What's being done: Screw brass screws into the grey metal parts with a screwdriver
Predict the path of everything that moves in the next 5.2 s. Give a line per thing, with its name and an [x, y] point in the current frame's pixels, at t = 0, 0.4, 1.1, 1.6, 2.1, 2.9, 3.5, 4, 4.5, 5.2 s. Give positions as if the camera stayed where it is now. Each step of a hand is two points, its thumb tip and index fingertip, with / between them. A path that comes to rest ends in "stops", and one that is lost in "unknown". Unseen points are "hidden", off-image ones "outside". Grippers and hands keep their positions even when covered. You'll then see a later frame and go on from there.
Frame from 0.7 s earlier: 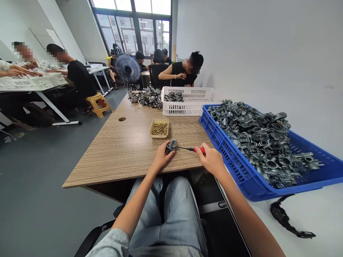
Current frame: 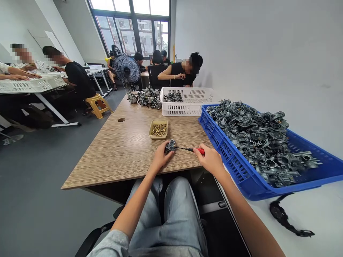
right hand: [195, 149]/[199, 154] [196, 152]/[197, 149] [196, 147]/[201, 157] [199, 149]/[193, 144] [198, 150]/[192, 145] [195, 150]/[196, 151] [198, 147]/[200, 150] [199, 149]/[194, 144] [197, 149]/[194, 145] [196, 145]/[201, 156]

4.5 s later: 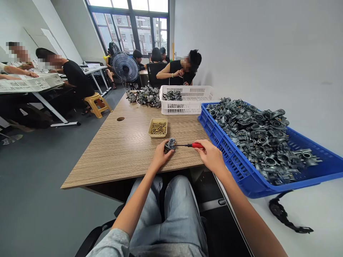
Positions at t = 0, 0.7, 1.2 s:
right hand: [197, 148]/[194, 144] [196, 143]/[201, 155] [198, 147]/[194, 143]

